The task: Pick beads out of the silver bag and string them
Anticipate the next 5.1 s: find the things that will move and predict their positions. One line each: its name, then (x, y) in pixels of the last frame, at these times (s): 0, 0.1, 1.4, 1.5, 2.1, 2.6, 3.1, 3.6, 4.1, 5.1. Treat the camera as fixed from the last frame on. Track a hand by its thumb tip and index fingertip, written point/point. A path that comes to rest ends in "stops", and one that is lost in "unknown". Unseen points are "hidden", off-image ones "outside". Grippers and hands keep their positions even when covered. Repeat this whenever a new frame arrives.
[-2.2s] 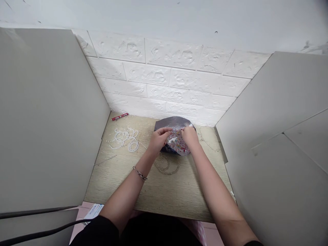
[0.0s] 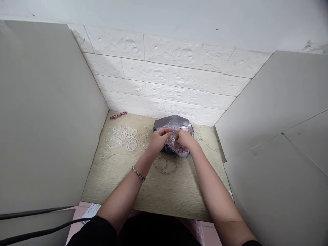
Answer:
left hand: (174, 133)/(174, 132) (174, 133)/(174, 132) (173, 133)/(174, 132) (173, 133)/(174, 132) (173, 133)/(174, 132) (172, 133)/(170, 127) (170, 129)/(171, 128) (169, 128)/(170, 127) (171, 129)/(173, 128) (173, 131)/(174, 131)
right hand: (178, 142)/(177, 143) (178, 143)/(177, 144) (179, 142)/(178, 142) (178, 144)/(177, 143) (176, 145)/(176, 142) (180, 132)/(181, 136) (188, 130)/(187, 133) (191, 129)/(193, 131) (195, 129)/(195, 134) (182, 144)/(182, 145)

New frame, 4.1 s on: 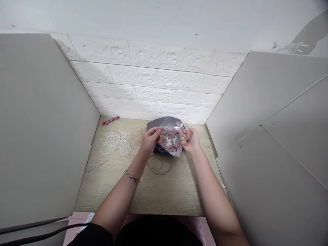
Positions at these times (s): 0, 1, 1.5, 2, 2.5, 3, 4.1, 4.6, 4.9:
left hand: (162, 131)/(164, 130) (164, 133)/(166, 132) (164, 133)/(166, 133) (165, 133)/(166, 133) (165, 133)/(167, 133) (166, 133)/(167, 133) (168, 136)/(169, 136) stops
right hand: (186, 128)/(186, 133) (176, 144)/(176, 145) (180, 131)/(180, 134) (178, 132)/(178, 136) (179, 143)/(178, 145) (175, 146)/(175, 147) (176, 131)/(174, 131) (170, 133)/(170, 132) (170, 134)/(169, 133)

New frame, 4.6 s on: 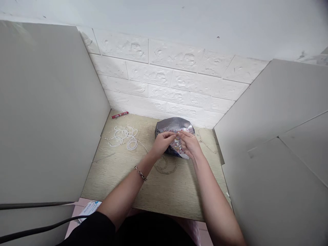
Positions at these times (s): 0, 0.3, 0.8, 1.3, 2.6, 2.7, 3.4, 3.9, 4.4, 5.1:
left hand: (178, 136)/(179, 136) (178, 136)/(179, 136) (173, 131)/(177, 135) (174, 133)/(176, 133) (177, 136)/(177, 138) stops

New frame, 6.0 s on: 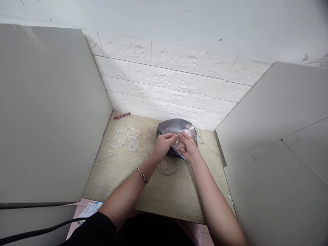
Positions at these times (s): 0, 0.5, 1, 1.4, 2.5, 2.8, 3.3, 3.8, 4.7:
left hand: (179, 136)/(180, 137) (179, 136)/(180, 137) (178, 135)/(179, 138) (180, 136)/(179, 142) (176, 134)/(173, 141) (176, 134)/(176, 140) (176, 133)/(175, 141) (177, 135)/(176, 140) (180, 136)/(178, 142)

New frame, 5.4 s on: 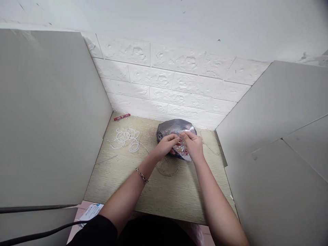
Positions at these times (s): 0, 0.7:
left hand: (181, 139)/(182, 142) (185, 143)/(188, 146)
right hand: (183, 134)/(181, 135) (204, 129)/(203, 133)

